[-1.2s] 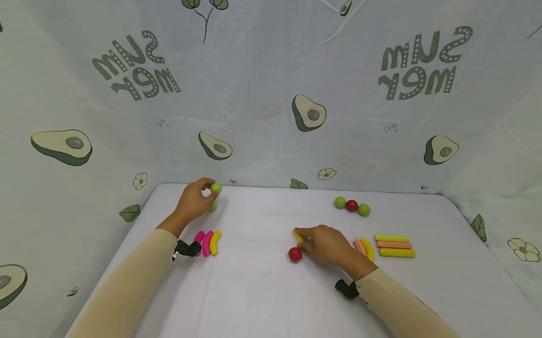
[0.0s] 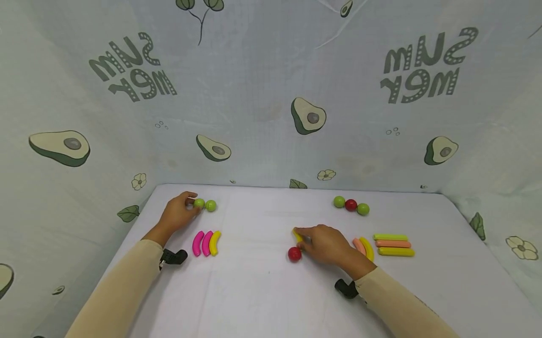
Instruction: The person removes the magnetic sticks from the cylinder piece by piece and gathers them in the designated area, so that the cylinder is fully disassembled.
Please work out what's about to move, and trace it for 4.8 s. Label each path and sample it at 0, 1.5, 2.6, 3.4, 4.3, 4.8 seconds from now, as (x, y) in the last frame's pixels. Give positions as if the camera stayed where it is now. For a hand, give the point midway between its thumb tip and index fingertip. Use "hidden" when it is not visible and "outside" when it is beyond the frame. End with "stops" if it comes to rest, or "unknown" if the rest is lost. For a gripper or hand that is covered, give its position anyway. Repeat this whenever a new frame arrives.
red ball: (295, 253) (295, 253) (294, 254) (275, 227) (241, 200) (224, 193)
left hand: (205, 203) (294, 251) (305, 257) (285, 229) (250, 202) (233, 195)

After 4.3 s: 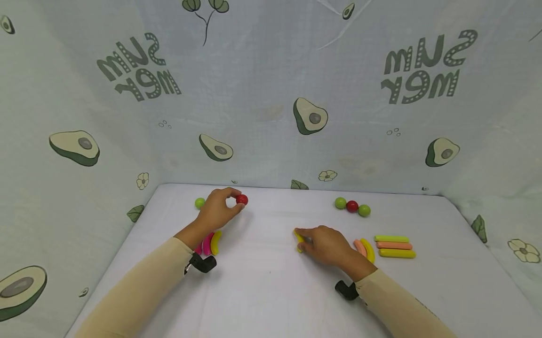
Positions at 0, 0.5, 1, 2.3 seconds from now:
red ball: (242, 200) (225, 194) (219, 195) hidden
left hand: (251, 202) (234, 195) (228, 195) unknown

